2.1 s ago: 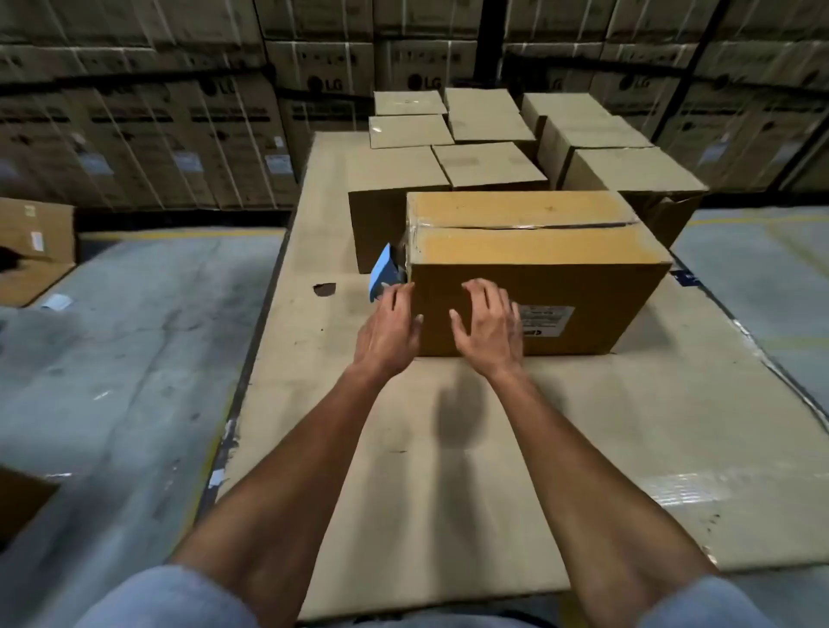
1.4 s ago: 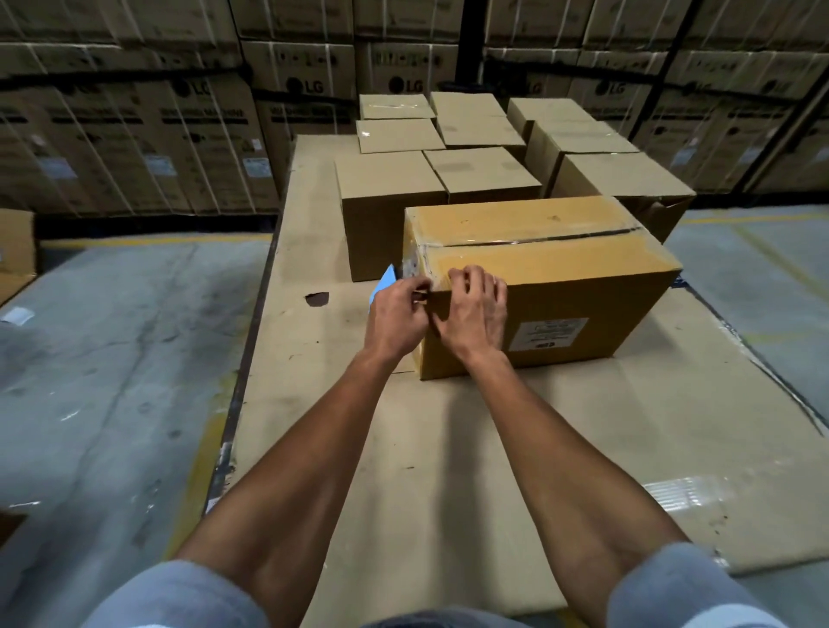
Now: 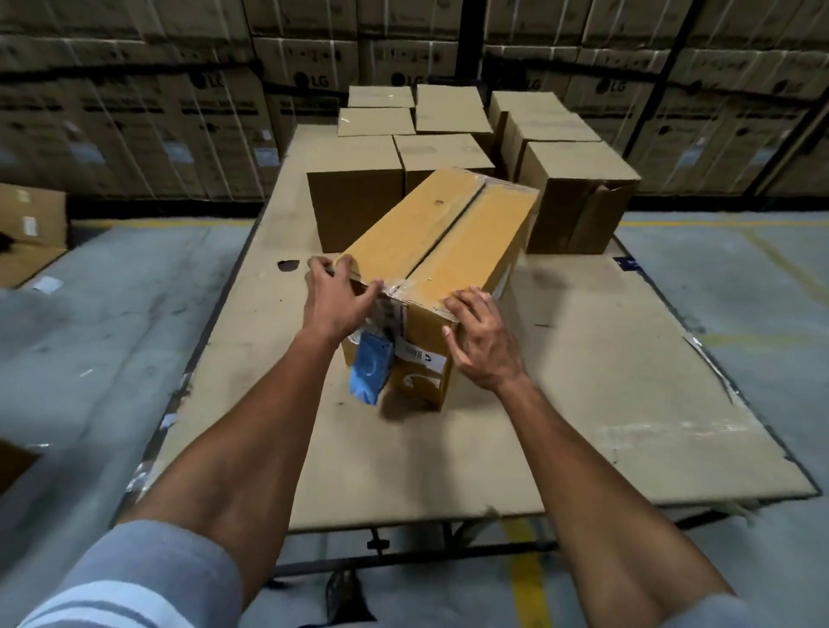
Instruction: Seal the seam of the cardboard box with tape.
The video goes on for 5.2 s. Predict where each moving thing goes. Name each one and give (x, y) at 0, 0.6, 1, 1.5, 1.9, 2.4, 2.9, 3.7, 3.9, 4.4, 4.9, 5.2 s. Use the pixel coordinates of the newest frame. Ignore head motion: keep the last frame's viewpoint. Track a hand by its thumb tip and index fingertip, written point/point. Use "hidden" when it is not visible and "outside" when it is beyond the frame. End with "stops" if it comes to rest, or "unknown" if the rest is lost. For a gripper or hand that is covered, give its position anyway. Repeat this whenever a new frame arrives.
blue tape dispenser with tape roll: (372, 366) (433, 390) (432, 378) (431, 371) (434, 370) (433, 364) (432, 357) (431, 364) (432, 366) (425, 387) (394, 394) (348, 395)
left hand: (381, 279)/(350, 260) (410, 316)/(379, 293) (449, 408)/(425, 366) (440, 409)/(435, 354) (445, 412)/(435, 356) (449, 401)/(433, 357) (440, 390)/(432, 350) (450, 391)/(439, 355) (447, 396)/(439, 359) (414, 371)/(420, 351) (378, 363)/(394, 358) (334, 354)/(340, 362)
right hand: (447, 327)/(448, 296) (496, 323)/(490, 288) (442, 316)/(435, 283) (445, 313)/(434, 280) (441, 329)/(434, 281) (451, 351)/(433, 285) (448, 346)/(433, 283) (451, 352)/(435, 283) (453, 349)/(437, 281) (453, 374)/(431, 304) (434, 390)/(412, 357) (374, 405)/(369, 377)

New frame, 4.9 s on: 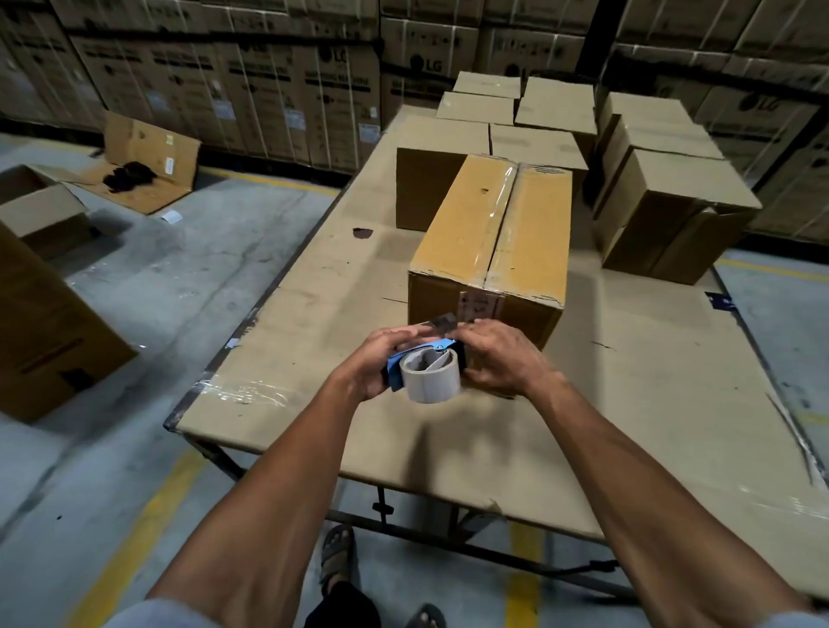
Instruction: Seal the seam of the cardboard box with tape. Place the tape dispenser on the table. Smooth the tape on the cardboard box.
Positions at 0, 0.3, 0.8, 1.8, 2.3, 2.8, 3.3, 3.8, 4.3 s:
blue tape dispenser with tape roll: (426, 369) (385, 360) (333, 348) (307, 330) stops
left hand: (417, 333)/(433, 332) (379, 315)/(383, 326) (325, 324)/(321, 309) (347, 247)/(355, 245) (461, 265)/(460, 249) (479, 288)/(484, 258) (480, 315)/(490, 270) (478, 319)/(491, 270) (474, 319)/(486, 271)
right hand: (464, 373)/(450, 336) (404, 373)/(406, 347) (334, 352)/(343, 335) (360, 274)/(358, 262) (489, 265)/(505, 248) (503, 293)/(527, 269) (489, 315)/(528, 268) (489, 324)/(525, 265) (491, 328)/(512, 267)

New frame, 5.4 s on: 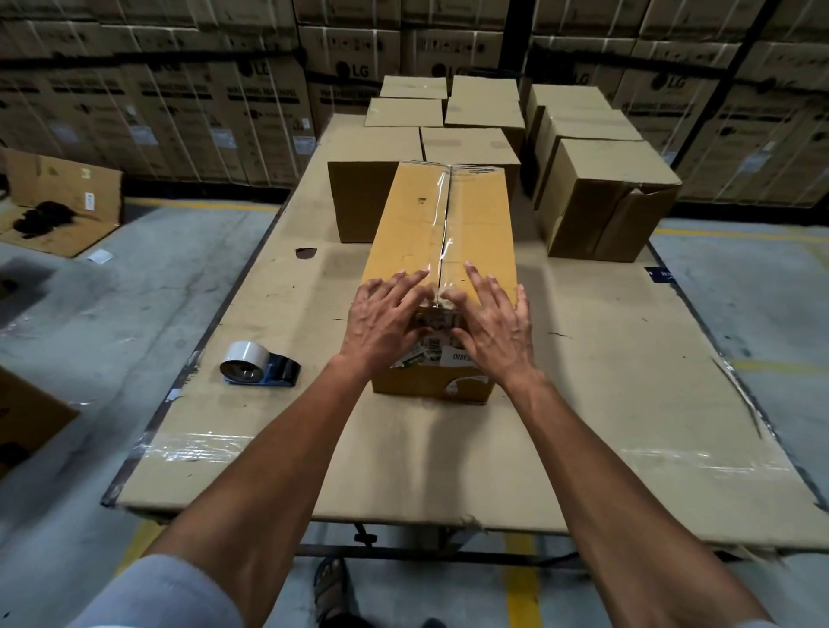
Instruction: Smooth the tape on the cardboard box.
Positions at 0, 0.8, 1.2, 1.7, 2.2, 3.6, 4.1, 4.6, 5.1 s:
left hand: (427, 333)/(427, 288) (422, 323)/(430, 289) (435, 316)/(432, 279) (424, 319)/(432, 281) (430, 313)/(436, 274) (436, 307)/(433, 267) (429, 304)/(435, 275) (421, 315)/(428, 276) (415, 317)/(428, 276)
right hand: (453, 335)/(450, 288) (452, 335)/(446, 291) (438, 321)/(438, 280) (447, 334)/(447, 293) (443, 316)/(441, 281) (439, 305)/(442, 269) (444, 296)/(444, 278) (445, 314)/(447, 276) (447, 325)/(449, 278)

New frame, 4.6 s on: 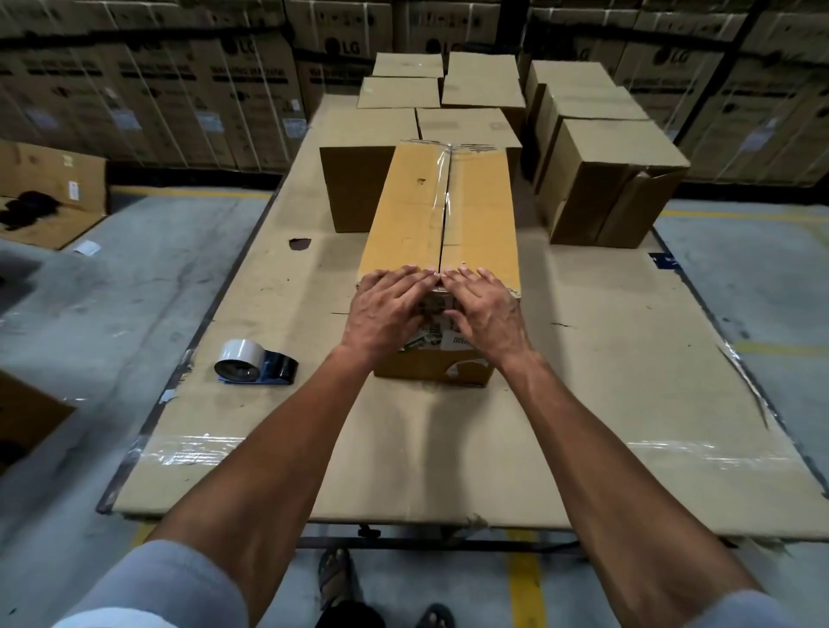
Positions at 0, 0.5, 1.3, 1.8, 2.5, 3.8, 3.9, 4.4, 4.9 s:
left hand: (423, 311)/(430, 270) (416, 313)/(430, 270) (431, 296)/(430, 272) (427, 305)/(428, 270) (429, 306)/(429, 274) (375, 275)/(372, 264) (414, 269)/(396, 271) (391, 292)/(392, 255) (365, 278)/(358, 228)
right hand: (448, 310)/(449, 270) (450, 321)/(452, 272) (454, 299)/(449, 270) (444, 299)/(448, 272) (447, 300)/(449, 272) (441, 294)/(420, 259) (472, 294)/(454, 243) (443, 289)/(433, 252) (459, 261)/(464, 220)

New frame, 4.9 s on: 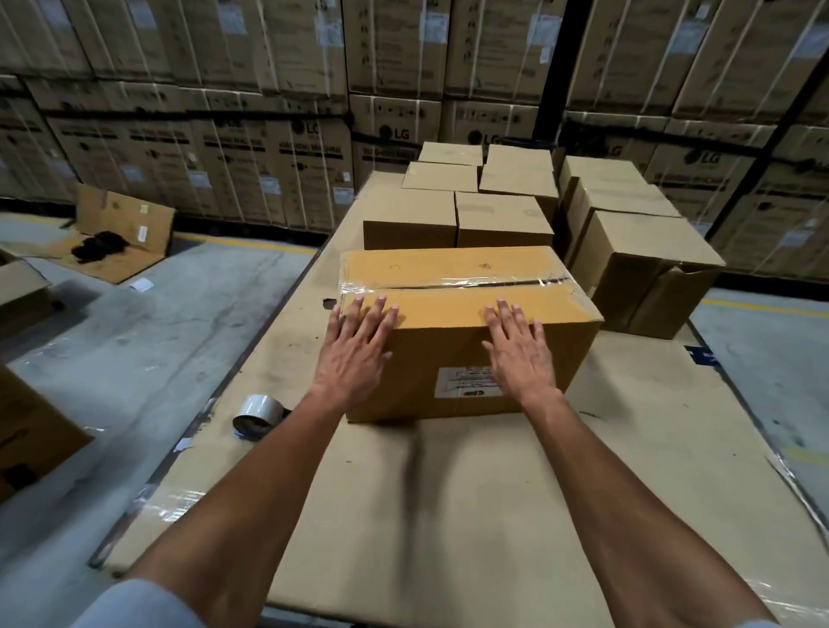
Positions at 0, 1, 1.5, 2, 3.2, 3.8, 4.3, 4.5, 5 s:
yellow-brown cardboard box: (464, 331) (463, 287) (470, 284) stops
blue tape dispenser with tape roll: (262, 418) (262, 418) (262, 418) (263, 412) (314, 402) stops
left hand: (391, 350)/(390, 303) (378, 290)/(384, 239) (330, 355)/(338, 322) (268, 439)/(282, 396) (327, 408)/(331, 375) (325, 409)/(330, 379) (333, 410)/(335, 381) (326, 405)/(332, 382) (325, 402)/(328, 376)
right hand: (486, 343)/(494, 303) (487, 311)/(483, 254) (389, 357)/(388, 342) (286, 449)/(305, 410) (349, 417)/(356, 422) (352, 413)/(353, 418) (350, 417)/(350, 418) (358, 423)/(357, 415) (365, 427)/(365, 419)

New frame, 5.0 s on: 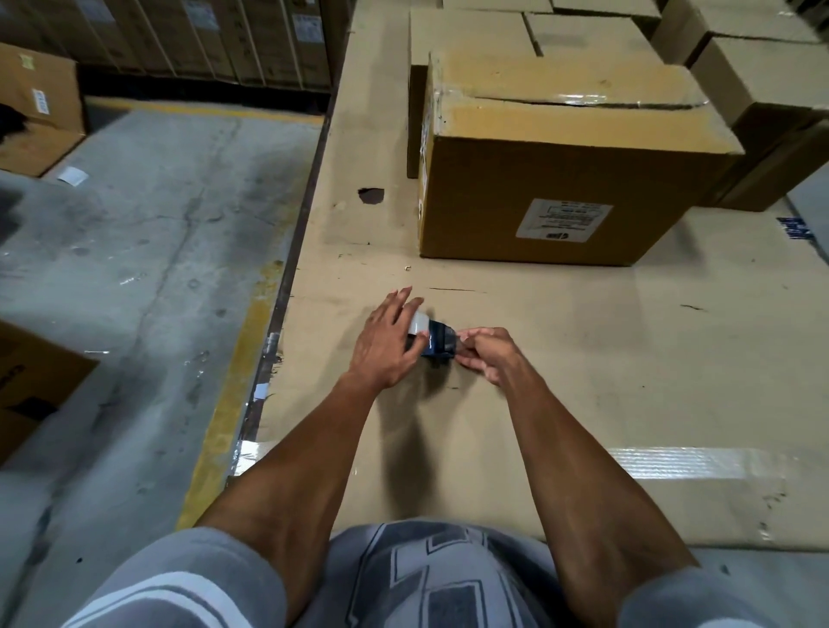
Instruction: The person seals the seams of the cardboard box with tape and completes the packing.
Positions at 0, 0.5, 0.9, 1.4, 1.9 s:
blue tape dispenser with tape roll: (429, 338) (426, 335) (429, 336) (412, 323) (364, 248)
left hand: (426, 330)/(417, 298) (410, 319)/(407, 301) (424, 323)/(413, 303) (412, 316)/(399, 287) (368, 267)/(350, 224)
right hand: (464, 349)/(459, 339) (463, 345)/(463, 341) (489, 344)/(474, 341) (429, 348)/(430, 319) (389, 270)/(386, 240)

